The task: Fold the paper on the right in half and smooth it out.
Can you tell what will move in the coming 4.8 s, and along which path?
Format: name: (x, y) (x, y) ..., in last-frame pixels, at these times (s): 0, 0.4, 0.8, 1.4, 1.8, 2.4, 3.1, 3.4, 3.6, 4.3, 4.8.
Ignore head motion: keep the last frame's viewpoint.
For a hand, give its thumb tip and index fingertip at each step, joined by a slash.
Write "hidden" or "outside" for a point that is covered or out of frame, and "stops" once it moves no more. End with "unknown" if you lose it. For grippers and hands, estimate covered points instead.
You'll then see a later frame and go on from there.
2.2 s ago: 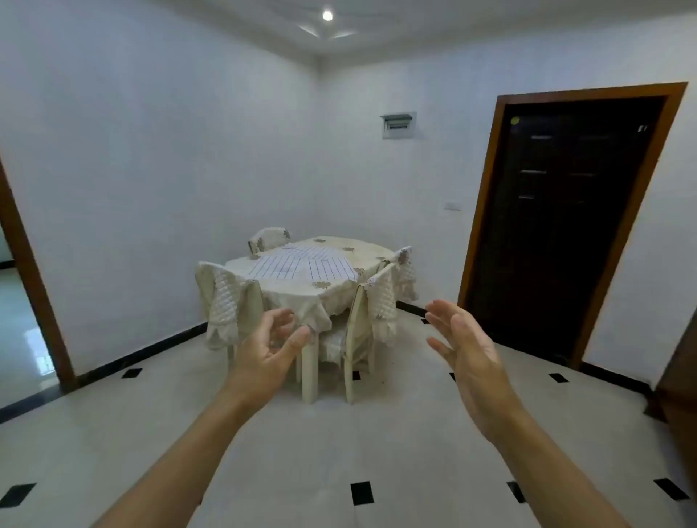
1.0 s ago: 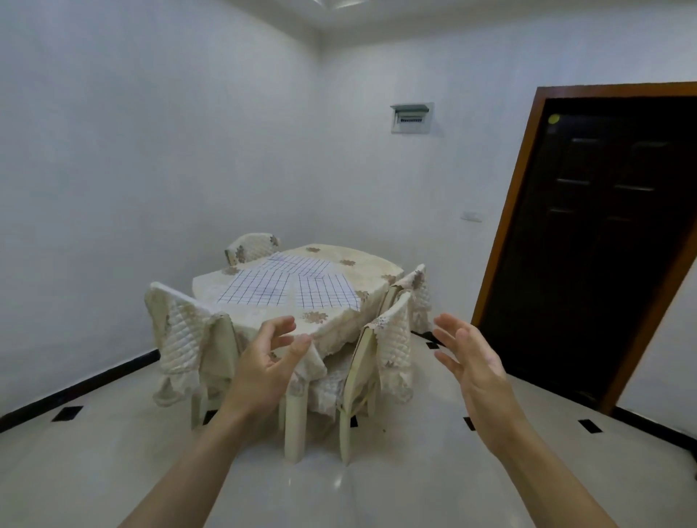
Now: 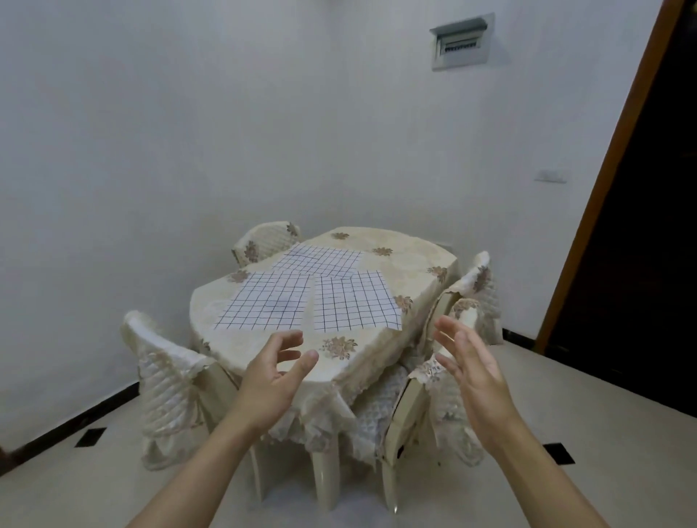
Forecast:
left hand: (317, 350)/(306, 332) (312, 272)/(309, 268) (317, 263)/(314, 260) (352, 258)/(347, 255) (358, 264)/(354, 262) (357, 293)/(351, 291) (356, 325)/(349, 318) (355, 329)/(349, 323) (357, 329)/(350, 321) (325, 322)/(324, 318) (312, 314)/(313, 310)
right hand: (458, 335)/(436, 317) (402, 261)/(400, 260) (387, 251)/(384, 252) (403, 244)/(399, 245) (399, 255)/(396, 256) (385, 286)/(384, 286) (388, 336)/(382, 322) (390, 328)/(386, 321) (389, 320)/(386, 316) (387, 312)/(384, 308) (385, 311)/(382, 309)

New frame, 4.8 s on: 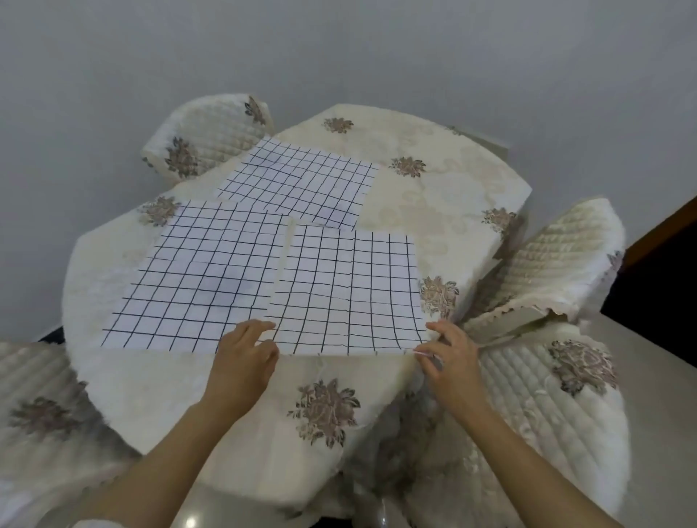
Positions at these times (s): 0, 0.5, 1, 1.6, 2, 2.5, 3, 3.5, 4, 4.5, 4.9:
white grid-patterned paper: (348, 298) (347, 353) (323, 382) (330, 365) (337, 344) (341, 337) (341, 339) (339, 341) (339, 339) stops
left hand: (272, 363)/(272, 362) (244, 423)/(246, 426) (199, 453)/(199, 457) (224, 364)/(222, 365) (264, 302)/(263, 301) (290, 277)/(289, 273) (299, 276)/(301, 267) (281, 308)/(283, 297) (236, 347)/(239, 333) (255, 372)/(253, 358) (251, 360)/(242, 354)
right hand: (419, 358)/(415, 354) (436, 409)/(435, 411) (418, 443)/(414, 441) (409, 367)/(409, 369) (419, 316)/(420, 315) (425, 303)/(431, 301) (415, 304)/(424, 291) (383, 341)/(394, 326) (356, 369)/(367, 351) (342, 382)/(358, 365) (340, 384)/(356, 370)

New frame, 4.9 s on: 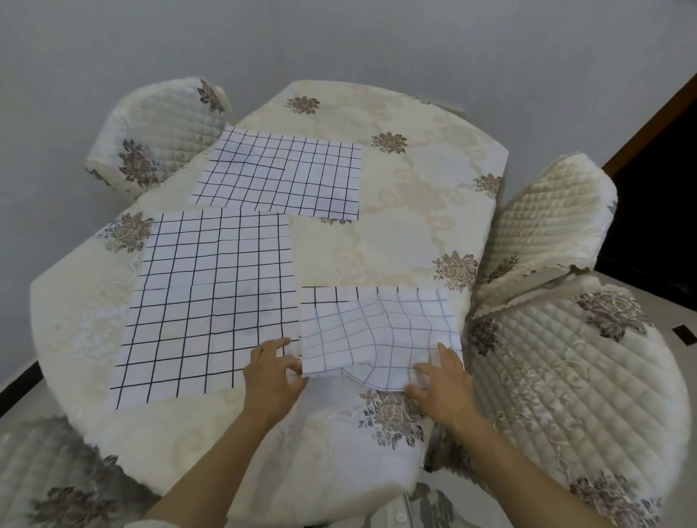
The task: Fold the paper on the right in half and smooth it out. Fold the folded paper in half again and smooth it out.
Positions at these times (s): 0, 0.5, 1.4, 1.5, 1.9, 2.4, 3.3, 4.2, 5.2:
white grid-patterned paper: (379, 335) (374, 336) (382, 336) (381, 335) (381, 334) (379, 335) (380, 336) (364, 350) (331, 399)
left hand: (308, 379)/(302, 376) (277, 377)/(278, 374) (336, 378)/(333, 340) (336, 365)/(328, 326) (360, 353)/(357, 312) (340, 340)/(325, 300) (429, 390)/(415, 351) (383, 401)/(379, 402) (287, 471)/(292, 467)
right hand: (406, 381)/(413, 361) (406, 378)/(415, 361) (390, 363)/(396, 331) (396, 357)/(407, 324) (372, 356)/(378, 311) (416, 335)/(431, 300) (462, 367)/(470, 388) (417, 387)/(413, 356) (387, 404)/(372, 381)

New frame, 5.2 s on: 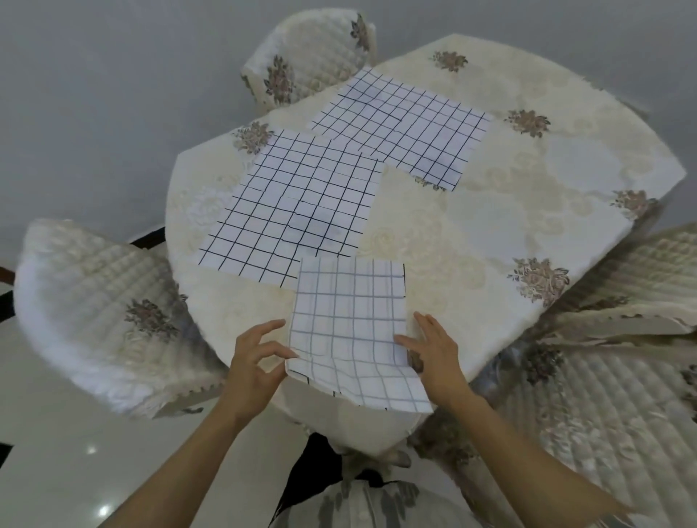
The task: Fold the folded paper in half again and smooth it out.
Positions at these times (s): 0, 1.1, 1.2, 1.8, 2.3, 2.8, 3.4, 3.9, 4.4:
white grid-patterned paper: (352, 332) (349, 297) stops
left hand: (292, 365)/(295, 362) (308, 301)/(292, 304) (311, 309)/(293, 312) (294, 321)/(288, 332) (294, 320)/(288, 329) (298, 326)/(298, 308) (300, 331)/(297, 300) (296, 340)/(303, 308) (301, 327)/(314, 297)
right hand: (401, 365)/(397, 340) (394, 332)/(399, 346) (394, 331)/(399, 346) (395, 324)/(402, 338) (396, 322)/(402, 335) (358, 326)/(369, 302) (365, 326)/(376, 294) (396, 329)/(401, 298) (374, 330)/(390, 296)

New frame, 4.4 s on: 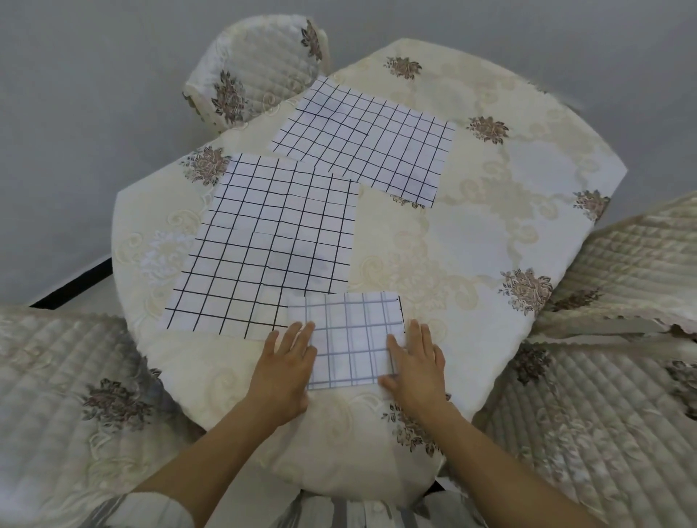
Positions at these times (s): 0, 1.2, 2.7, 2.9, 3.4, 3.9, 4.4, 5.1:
white grid-patterned paper: (346, 339) (347, 338) (378, 342) (388, 344) (383, 353) (377, 345) (380, 335) (388, 332)
left hand: (303, 385)/(311, 347) (309, 366)/(308, 358) (334, 371)/(336, 366) (347, 373)/(348, 367) (353, 401)/(354, 390) (338, 394)/(339, 366) (339, 359)/(337, 355) (345, 346)/(341, 353)
right hand: (381, 372)/(391, 333) (363, 377)/(380, 329) (401, 379)/(395, 367) (408, 385)/(412, 387) (424, 389)/(417, 378) (421, 384)/(415, 374) (422, 370)/(423, 376) (431, 356)/(429, 363)

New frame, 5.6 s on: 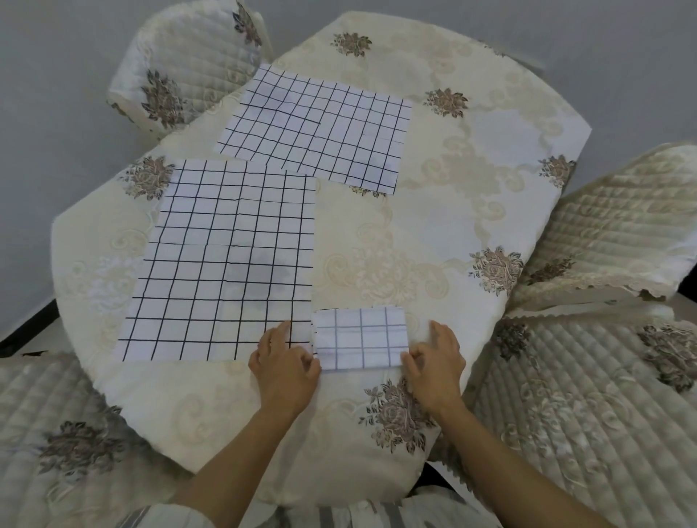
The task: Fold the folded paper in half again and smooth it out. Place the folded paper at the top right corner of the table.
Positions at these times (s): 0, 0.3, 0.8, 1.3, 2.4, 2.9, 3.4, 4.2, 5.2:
white grid-patterned paper: (360, 339) (358, 340) (356, 338) (356, 338) (359, 338) (363, 336) (362, 335) (379, 334) (553, 462)
left hand: (316, 360)/(314, 371) (313, 366)/(311, 376) (311, 365)/(310, 376) (316, 370)/(327, 346) (336, 370)/(327, 323) (348, 374)/(342, 331) (338, 366)/(338, 342) (357, 370)/(352, 373) (550, 461)/(565, 441)
right hand: (404, 353)/(410, 362) (402, 353)/(407, 361) (401, 346)/(408, 359) (370, 360)/(375, 328) (391, 357)/(400, 309) (359, 369)/(382, 310) (364, 374)/(381, 308) (397, 331)/(427, 336) (564, 452)/(565, 454)

